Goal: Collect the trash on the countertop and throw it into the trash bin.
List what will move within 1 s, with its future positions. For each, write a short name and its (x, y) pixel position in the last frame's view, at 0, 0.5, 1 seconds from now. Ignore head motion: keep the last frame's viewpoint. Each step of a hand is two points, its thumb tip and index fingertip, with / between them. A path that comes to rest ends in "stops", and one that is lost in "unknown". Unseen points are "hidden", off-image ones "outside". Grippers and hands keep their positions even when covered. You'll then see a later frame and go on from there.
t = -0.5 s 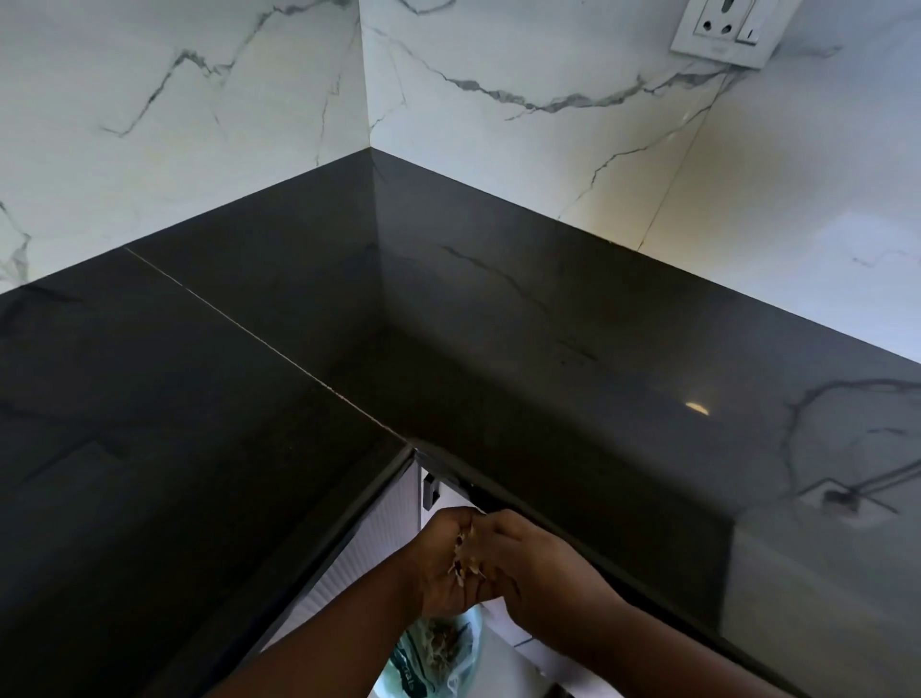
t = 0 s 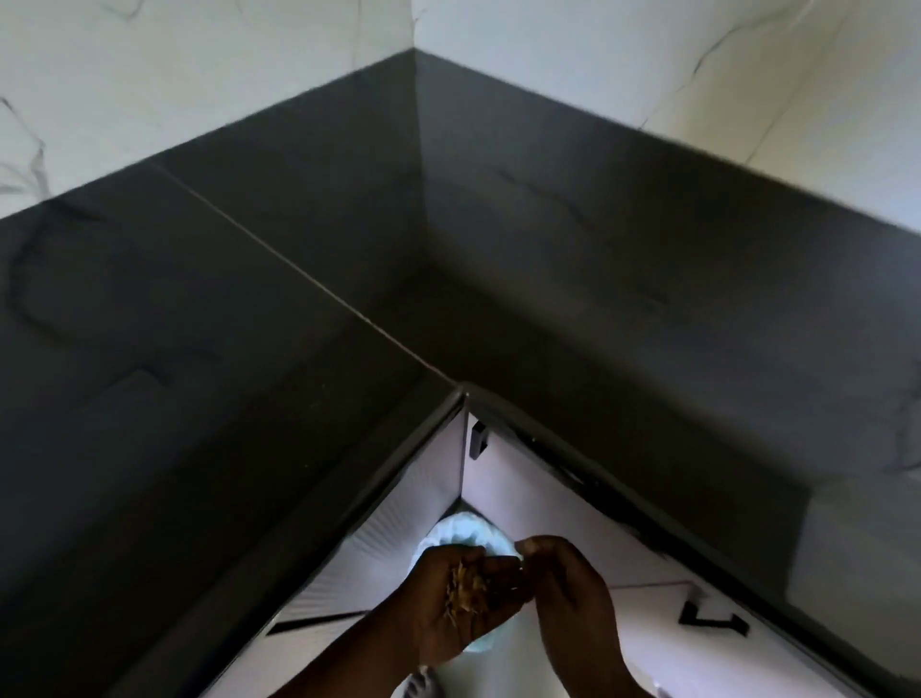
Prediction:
bunch of vegetable peel scraps: (463, 590) (474, 570) hidden
left hand: (490, 561)/(522, 573) (446, 529)/(461, 548) (476, 517)/(494, 523)
right hand: (525, 555)/(510, 560) (510, 565)/(512, 561) (498, 555)/(511, 562)

